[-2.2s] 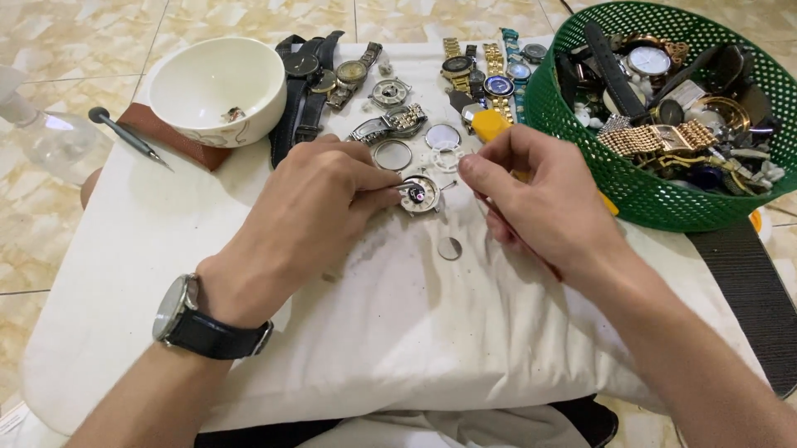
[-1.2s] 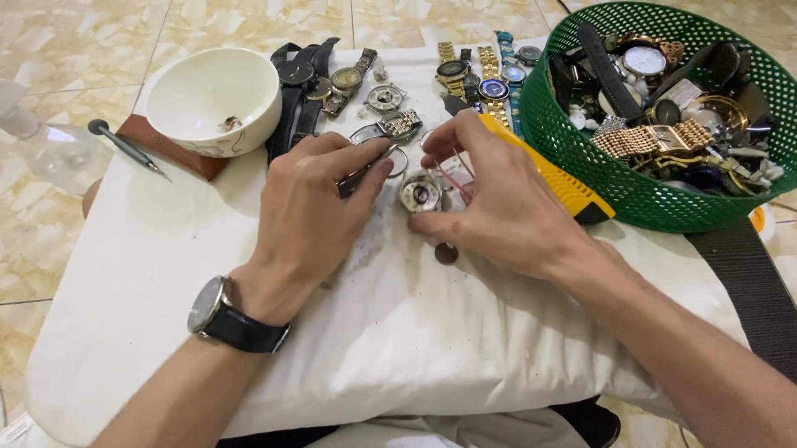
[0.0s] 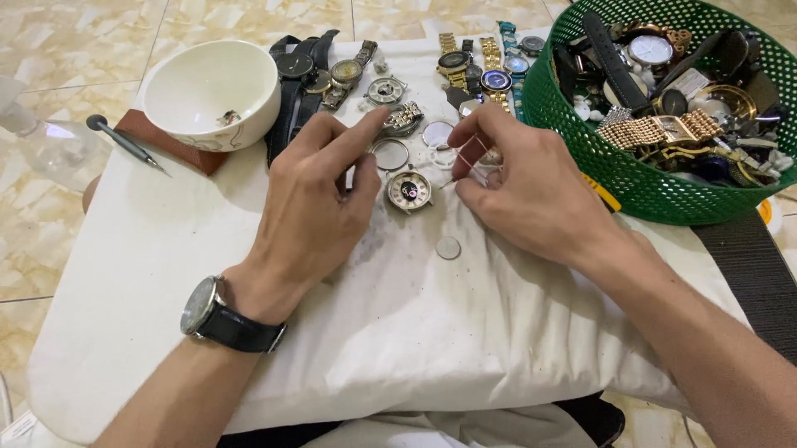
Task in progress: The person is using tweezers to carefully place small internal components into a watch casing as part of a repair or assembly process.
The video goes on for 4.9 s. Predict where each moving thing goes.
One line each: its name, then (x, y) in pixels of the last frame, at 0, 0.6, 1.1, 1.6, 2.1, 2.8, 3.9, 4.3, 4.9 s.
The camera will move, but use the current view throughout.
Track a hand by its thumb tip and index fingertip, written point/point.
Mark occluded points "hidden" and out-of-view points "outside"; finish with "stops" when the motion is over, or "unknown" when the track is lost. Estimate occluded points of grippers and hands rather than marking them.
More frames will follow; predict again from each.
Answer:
silver watch case ring: (408, 190) (407, 190) (411, 170) (411, 173) (400, 180) stops
round watch movement: (408, 190) (407, 190) (411, 171) (410, 173) (399, 182) stops
pink tweezers: (473, 156) (472, 158) (504, 205) (511, 204) (496, 166) (492, 166) (501, 175) stops
silver metal tweezers: hidden (397, 156) (360, 167) (365, 169) (389, 150) stops
thin winding stem with crown: (445, 184) (445, 184) (445, 183) (444, 182) (444, 180) (440, 182) (431, 175) stops
left hand: (371, 160)/(390, 110) (413, 217)/(408, 113) (411, 194)/(397, 96) (409, 201)/(406, 100) (405, 207)/(402, 112) stops
right hand: (469, 186)/(455, 146) (460, 181)/(451, 148) (441, 183)/(429, 146) (445, 176)/(436, 150) (464, 179)/(443, 157) (457, 179)/(441, 159) (446, 170)/(448, 155) stops

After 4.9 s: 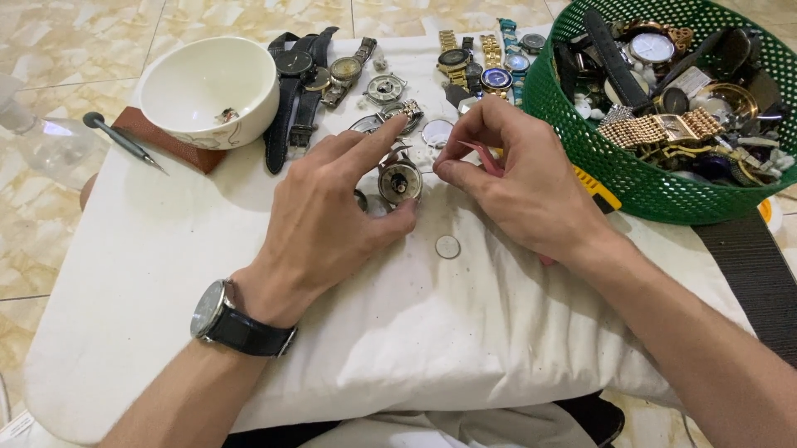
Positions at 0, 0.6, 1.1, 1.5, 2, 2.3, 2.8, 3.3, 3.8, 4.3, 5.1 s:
round watch movement: (400, 183) (400, 185) (399, 182) (400, 187) (399, 187) (399, 188) (398, 187) (429, 150) (408, 157) stops
pink tweezers: (498, 172) (494, 169) (486, 147) (463, 186) (451, 192) (450, 192) (443, 189) (472, 153) (454, 165) (477, 171) (480, 179)
silver metal tweezers: (394, 151) (390, 150) (388, 149) hidden hidden hidden hidden hidden hidden hidden (367, 166)
left hand: (406, 207)/(406, 116) (409, 209)/(399, 118) (409, 208)/(394, 114) (428, 212)/(382, 113) (425, 212)/(382, 115) (423, 212)/(382, 115) (427, 211)/(382, 113) (422, 205)/(381, 113) (415, 208)/(381, 117) (409, 207)/(381, 111) (400, 217)/(399, 116)
right hand: (441, 168)/(452, 157) (450, 171)/(454, 158) (460, 158)/(460, 120) (458, 199)/(438, 173) (440, 205)/(432, 185) (441, 204)/(434, 188) (444, 199)/(438, 189) (470, 165)/(462, 159) (451, 166)/(446, 158) (476, 175)/(465, 169) (483, 178)/(473, 176)

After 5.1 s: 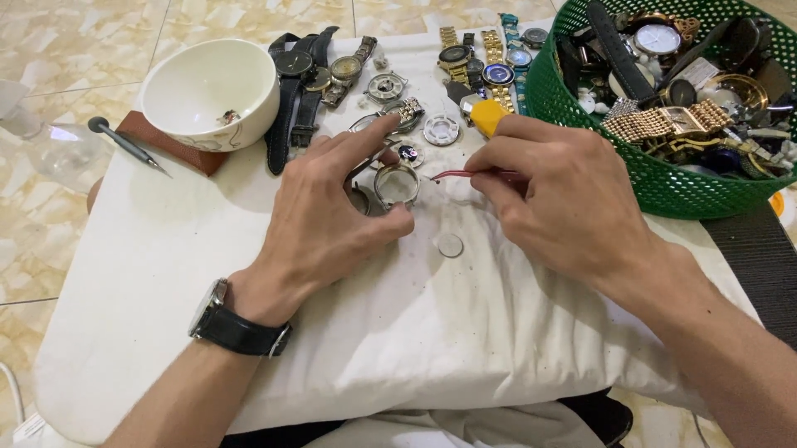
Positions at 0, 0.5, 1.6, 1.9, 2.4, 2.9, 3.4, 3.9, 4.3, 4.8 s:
pink tweezers: (481, 175) (471, 177) (467, 179) (466, 178) (481, 161) (491, 143) (480, 142) (480, 138) (481, 139) (474, 141)
right hand: (484, 174)/(474, 173) (483, 177)/(474, 174) (480, 174)/(472, 175) (479, 179)/(468, 176) (480, 165)/(469, 155) (443, 165)/(443, 175) (436, 168)/(434, 178) (439, 166)/(436, 175) (438, 167)/(435, 175) (437, 162)/(440, 181)

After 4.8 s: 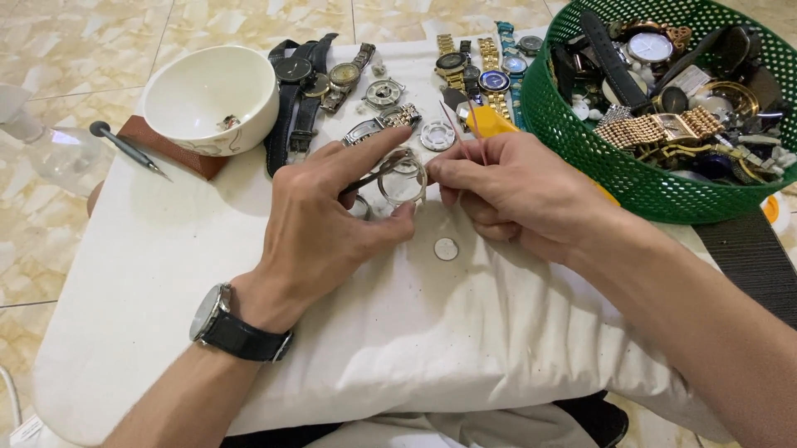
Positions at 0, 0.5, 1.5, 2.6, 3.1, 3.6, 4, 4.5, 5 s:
silver watch case ring: (401, 180) (400, 175) (401, 174) (400, 188) (400, 194) (401, 194) (400, 191) (403, 196) (402, 190)
pink tweezers: (472, 144) (468, 141) (479, 142) (479, 147) (462, 158) (459, 163) (467, 152) (458, 164) (467, 149)
thin winding stem with crown: (421, 175) (420, 172) hidden (415, 179) (415, 190) (415, 191) (417, 179) (416, 191) (418, 180)
left hand: (402, 211)/(409, 126) (398, 209)/(405, 118) (408, 206)/(407, 112) (411, 210)/(393, 90) (413, 214)/(404, 98) (413, 215)/(410, 100) (415, 206)/(398, 92) (414, 219)/(411, 101) (411, 213)/(402, 93)
right hand: (436, 165)/(438, 183) (434, 166)/(434, 185) (437, 165)/(426, 177) (432, 172)/(429, 175) (432, 180)/(432, 197) (426, 175)/(433, 198) (434, 174)/(431, 181) (428, 176)/(435, 203) (435, 173)/(430, 182)

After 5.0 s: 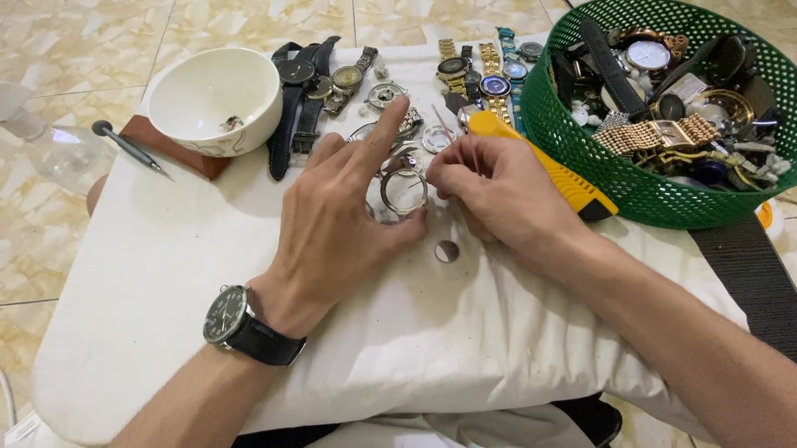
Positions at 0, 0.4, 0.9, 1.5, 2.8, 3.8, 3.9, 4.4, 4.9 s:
pink tweezers: (468, 152) (460, 160) (464, 157) (465, 152) (463, 164) (456, 170) (456, 170) (457, 171) (470, 153)
left hand: (412, 214)/(405, 95) (419, 221)/(410, 101) (416, 209)/(410, 95) (416, 207)/(410, 95) (418, 208)/(401, 87) (431, 214)/(419, 94) (429, 214)/(419, 95) (430, 214)/(418, 98) (415, 197)/(391, 83)
right hand: (436, 175)/(431, 184) (440, 187)/(433, 194) (439, 177)/(437, 190) (440, 170)/(436, 181) (418, 191)/(427, 184) (419, 195)/(438, 191) (419, 195)/(438, 193) (427, 188)/(439, 189) (445, 181)/(422, 165)

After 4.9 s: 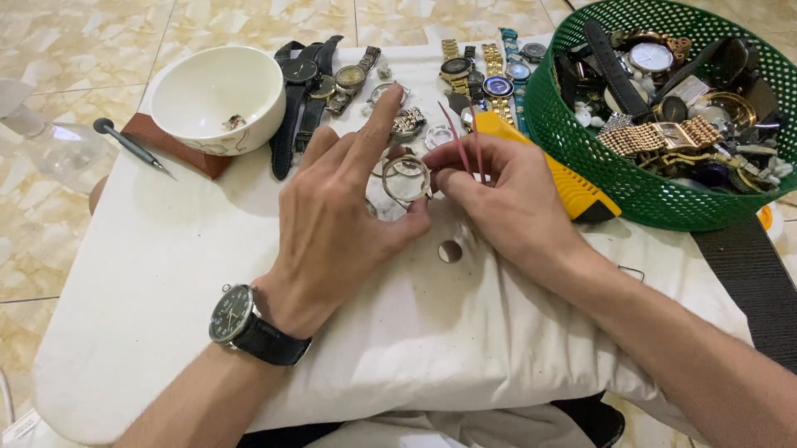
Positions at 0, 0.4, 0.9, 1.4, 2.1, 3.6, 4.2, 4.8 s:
silver watch case ring: (406, 179) (405, 191) (409, 199) (412, 201) (412, 201) (412, 201) (412, 200) (427, 165)
pink tweezers: (472, 154) (489, 147) (485, 154) (471, 156) (468, 166) (472, 161) (470, 157) (474, 138)
silver metal tweezers: hidden hidden hidden (357, 197) hidden (268, 216) stops
left hand: (416, 198)/(394, 83) (419, 213)/(400, 95) (416, 230)/(410, 105) (376, 166)/(385, 124) (366, 167)/(375, 134) (391, 184)/(385, 137) (428, 220)/(395, 176) (434, 186)/(403, 154)
right hand: (446, 182)/(423, 166) (453, 161)/(441, 154) (458, 177)/(442, 170) (454, 181)/(443, 167) (457, 173)/(457, 153) (458, 163)/(459, 153) (454, 161)/(452, 152) (458, 142)/(457, 154)

